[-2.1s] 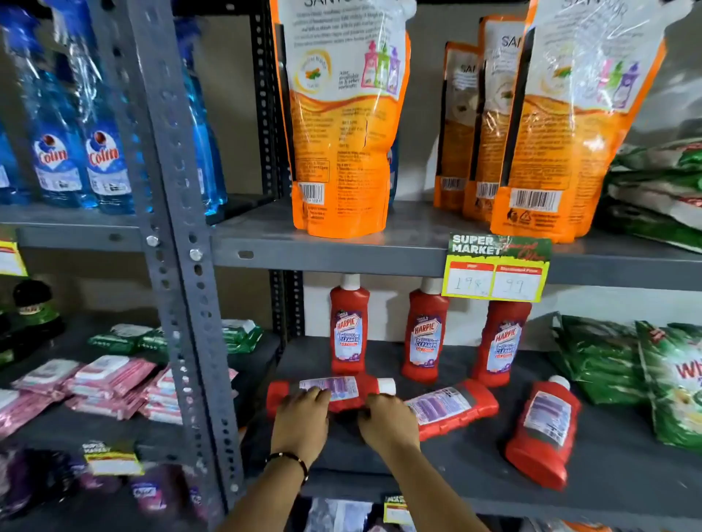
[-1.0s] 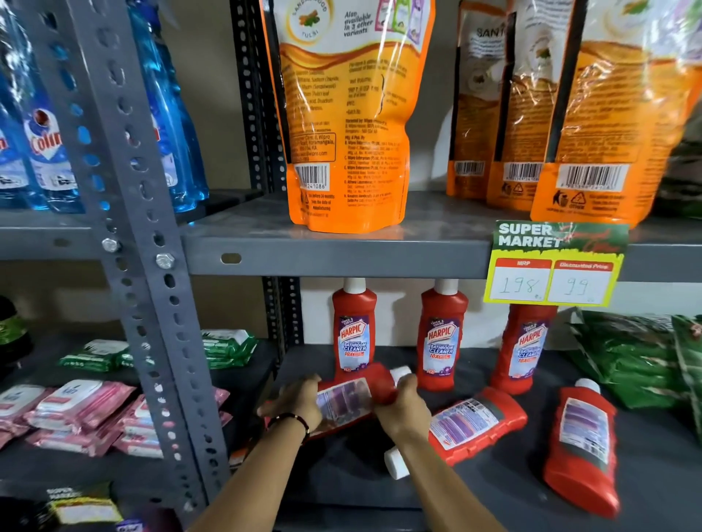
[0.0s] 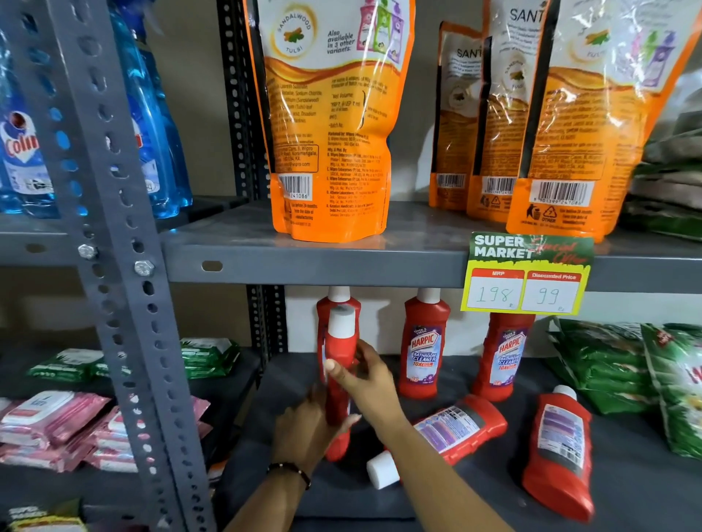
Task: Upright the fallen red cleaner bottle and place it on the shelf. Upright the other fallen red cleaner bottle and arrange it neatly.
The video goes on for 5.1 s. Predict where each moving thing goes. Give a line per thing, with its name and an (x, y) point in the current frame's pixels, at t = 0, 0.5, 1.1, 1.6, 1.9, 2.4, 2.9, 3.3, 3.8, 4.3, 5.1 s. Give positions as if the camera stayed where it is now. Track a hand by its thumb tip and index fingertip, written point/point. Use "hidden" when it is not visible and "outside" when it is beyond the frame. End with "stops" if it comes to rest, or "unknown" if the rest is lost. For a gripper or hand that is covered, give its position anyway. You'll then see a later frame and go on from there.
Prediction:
red Harpic cleaner bottle: (444, 434) (444, 434) (444, 434) (444, 434) (444, 434) (444, 439) (449, 437) (473, 407) (453, 384) (442, 386) (456, 388)
left hand: (357, 417)/(326, 391) (314, 390)/(324, 387) (316, 392)/(328, 392) (360, 429)/(335, 428) (413, 425)/(400, 425) (431, 468)/(404, 454) (428, 494)/(386, 436) (431, 422)/(439, 351) (439, 350)/(423, 329) (420, 348)/(415, 334) (401, 369)/(398, 357)
right hand: (323, 365)/(339, 346) (358, 352)/(359, 341) (357, 352)/(353, 344) (394, 399)/(389, 396) (459, 434)/(453, 423) (481, 439)/(477, 415) (472, 432)/(456, 392) (490, 427)/(478, 389) (443, 433)/(445, 412) (441, 436)/(444, 416) (452, 358)/(455, 338)

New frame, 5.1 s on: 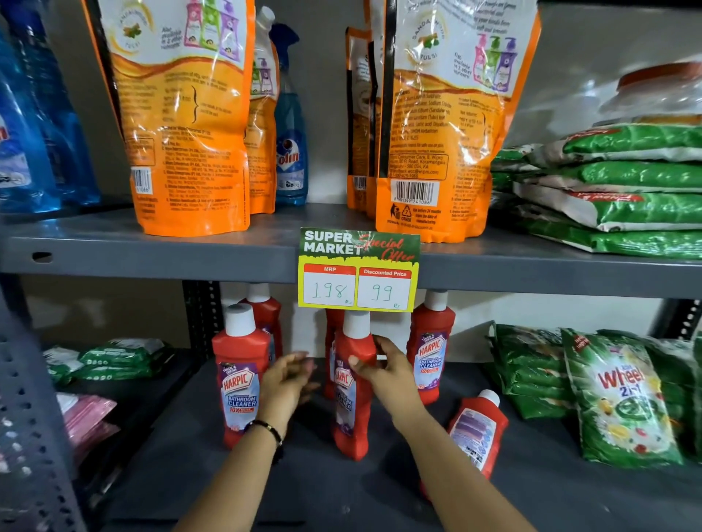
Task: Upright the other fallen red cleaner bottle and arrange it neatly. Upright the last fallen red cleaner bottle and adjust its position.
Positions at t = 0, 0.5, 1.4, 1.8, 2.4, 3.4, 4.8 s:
red Harpic cleaner bottle: (469, 443) (469, 443) (469, 443) (466, 453) (443, 383) (453, 382) (452, 390)
left hand: (310, 370)/(309, 358) (337, 430)/(339, 414) (443, 451)/(425, 457) (478, 487)/(457, 451) (450, 445)/(428, 419) (431, 428)/(435, 425) (427, 397)/(419, 385)
right hand: (351, 358)/(361, 340) (363, 354)/(361, 338) (494, 418)/(506, 424) (472, 416)/(486, 426) (448, 368)/(468, 332) (455, 362)/(465, 347) (480, 405)/(474, 407)

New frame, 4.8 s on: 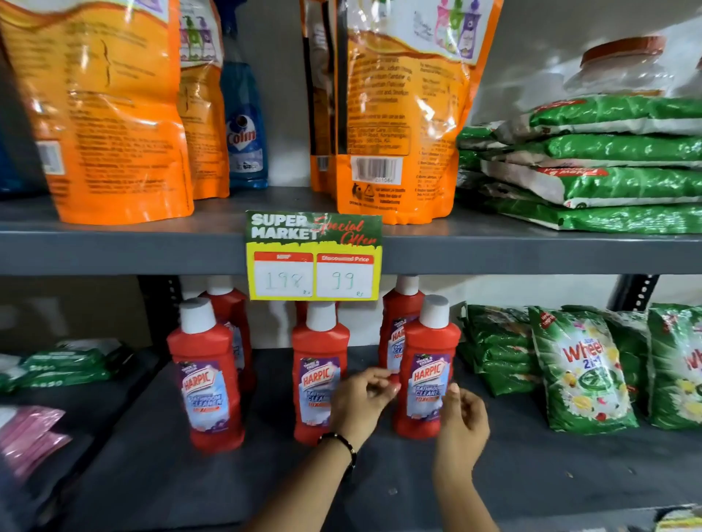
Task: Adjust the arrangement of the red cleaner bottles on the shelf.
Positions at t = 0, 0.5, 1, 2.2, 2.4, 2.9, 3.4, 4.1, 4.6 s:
red Harpic cleaner bottle: (206, 382) (206, 382) (205, 390) (177, 434) (176, 434) (176, 435) (173, 439) (174, 436) (165, 438)
left hand: (401, 382)/(393, 370) (180, 345)/(173, 335) (186, 354)/(163, 344) (152, 395)/(115, 397) (150, 396)/(114, 398) (150, 396)/(116, 396) (147, 398)/(110, 401) (145, 400)/(146, 362) (91, 402)/(81, 382)
right hand: (453, 386)/(448, 389) (244, 435)/(247, 421) (223, 427)/(227, 410) (187, 491)/(209, 445) (186, 493)/(209, 445) (185, 495)/(207, 448) (180, 498)/(203, 456) (177, 498)/(202, 460) (270, 451)/(274, 432)

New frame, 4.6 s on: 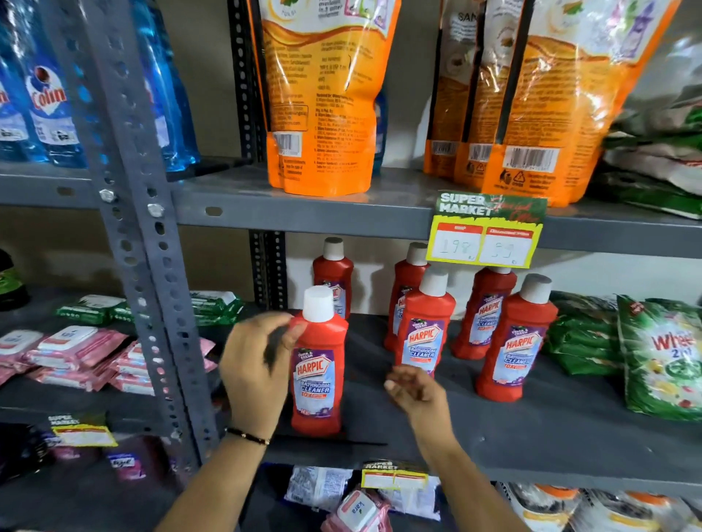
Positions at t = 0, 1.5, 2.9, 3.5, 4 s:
red Harpic cleaner bottle: (423, 332) (430, 373) (430, 376) (429, 375) (435, 371)
left hand: (300, 327)/(290, 313) (420, 337)/(414, 319) (420, 339)/(415, 320) (420, 339)/(414, 318) (492, 351)/(480, 339)
right hand: (387, 390)/(390, 376) (421, 415)/(427, 395) (420, 421)/(424, 398) (421, 420)/(427, 398) (500, 405)/(504, 395)

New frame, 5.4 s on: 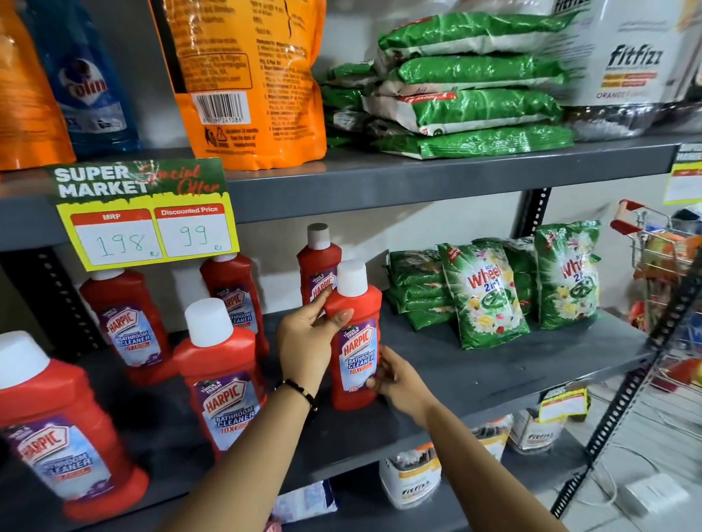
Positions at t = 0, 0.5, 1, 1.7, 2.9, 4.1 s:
red Harpic cleaner bottle: (354, 342) (358, 358) stops
left hand: (349, 312)/(327, 286) (352, 327)/(330, 297) (347, 329)/(330, 299) (342, 332)/(327, 300) (336, 330)/(321, 298) (339, 332)/(321, 301)
right hand: (363, 384)/(362, 354) (366, 396)/(367, 368) (367, 400)/(367, 375) stops

